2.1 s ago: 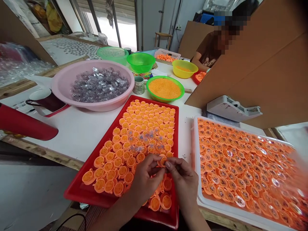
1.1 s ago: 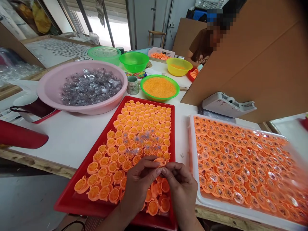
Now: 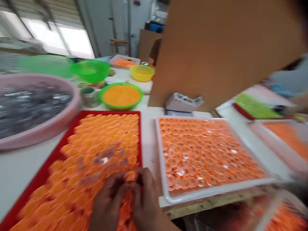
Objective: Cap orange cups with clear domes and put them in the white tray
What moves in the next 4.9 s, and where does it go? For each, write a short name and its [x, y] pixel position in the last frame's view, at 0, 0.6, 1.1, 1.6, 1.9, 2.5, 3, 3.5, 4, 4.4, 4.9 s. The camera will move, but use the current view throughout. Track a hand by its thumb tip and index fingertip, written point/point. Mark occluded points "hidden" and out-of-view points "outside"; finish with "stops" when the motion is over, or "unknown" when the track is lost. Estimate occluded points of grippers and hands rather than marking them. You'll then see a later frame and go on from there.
orange cup with clear dome: [131, 176] [239, 123] hidden hidden hidden hidden hidden hidden hidden hidden hidden
orange cup: hidden hidden hidden [117, 178] [117, 177] [116, 181] [119, 188] [115, 189] [114, 182] [120, 176] [118, 186]
clear plastic dome: hidden hidden hidden hidden hidden [125, 176] [120, 184] [114, 186] [113, 181] [119, 175] [117, 185]
right hand: [136, 184]/[132, 177] [276, 114]/[268, 114] unknown

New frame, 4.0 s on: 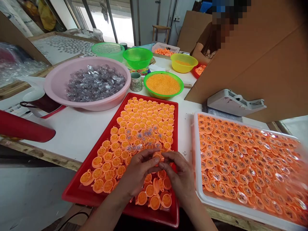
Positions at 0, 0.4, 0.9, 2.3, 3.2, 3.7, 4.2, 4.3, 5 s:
orange cup: [158, 157] [162, 154] [163, 162] [165, 161] outside hidden hidden hidden hidden
clear plastic dome: [158, 156] [162, 153] [163, 160] [165, 159] outside hidden hidden hidden hidden
left hand: [161, 157]/[162, 149] [162, 160]/[162, 156] [162, 166]/[162, 161] [167, 167]/[164, 157] unknown
right hand: [163, 161]/[161, 156] [164, 163]/[166, 158] [168, 167]/[168, 159] [172, 166]/[170, 162] outside unknown

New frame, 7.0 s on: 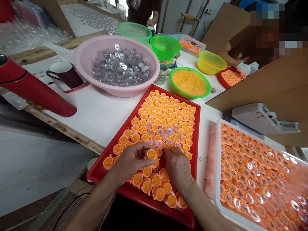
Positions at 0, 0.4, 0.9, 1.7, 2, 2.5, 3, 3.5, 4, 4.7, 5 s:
orange cup: [151, 155] [151, 156] [153, 159] [159, 161] [158, 160] [159, 158] [161, 157] [170, 156] [181, 156] [184, 161] [182, 160]
clear plastic dome: hidden hidden hidden [161, 160] [160, 159] [161, 159] [168, 159] [180, 159] [187, 160] stops
left hand: [155, 160]/[154, 151] [154, 161]/[154, 152] [157, 166]/[156, 156] [163, 168]/[163, 161] [162, 167]/[162, 158] [164, 166]/[163, 157] [167, 162]/[168, 154] [174, 153]/[175, 150] [188, 156]/[185, 155] [190, 157]/[189, 154] [189, 159]/[189, 154]
right hand: [168, 154]/[166, 158] [172, 156]/[169, 159] [175, 159]/[169, 159] [166, 159]/[162, 162] [168, 163]/[160, 160] [165, 162]/[164, 163] [171, 159]/[167, 151] [184, 160]/[184, 156] [192, 164]/[191, 165] stops

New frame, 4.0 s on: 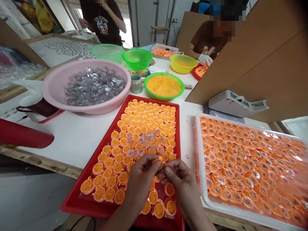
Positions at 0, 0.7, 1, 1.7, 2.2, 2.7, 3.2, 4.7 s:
orange cup: [158, 162] [162, 166] [160, 165] [165, 165] [168, 164] [168, 166] [167, 165] [164, 165]
left hand: [161, 161]/[160, 160] [161, 161]/[162, 158] [161, 163]/[163, 158] [165, 169]/[163, 163] [167, 172]/[167, 170] [168, 175]/[170, 171] [168, 175]/[169, 169] [167, 172]/[163, 159]
right hand: [166, 168]/[168, 169] [166, 169]/[168, 169] [167, 168]/[169, 168] [167, 167]/[170, 170] [172, 171]/[171, 172] [171, 171]/[174, 173] [169, 170]/[174, 171] [169, 174]/[170, 169]

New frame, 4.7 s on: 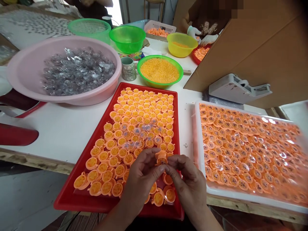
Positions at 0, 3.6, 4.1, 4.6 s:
orange cup: [162, 157] [287, 164] hidden hidden
clear plastic dome: [162, 158] [288, 162] hidden hidden
right hand: [167, 166]/[169, 161] outside/[283, 156] unknown

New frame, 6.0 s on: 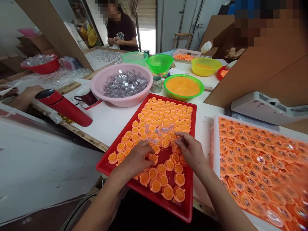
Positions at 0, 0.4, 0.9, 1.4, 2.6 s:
orange cup: [153, 158] [166, 158] [177, 169] [178, 171] [188, 177]
clear plastic dome: hidden [183, 155] [185, 171] [186, 178] [189, 176]
left hand: [150, 160]/[153, 158] [168, 163]/[168, 154] [181, 175]/[185, 167] [180, 179]/[182, 168] [189, 184]/[195, 171]
right hand: [178, 140]/[175, 138] [184, 155]/[179, 146] [187, 172]/[186, 168] [190, 178]/[191, 177] [191, 180]/[194, 181]

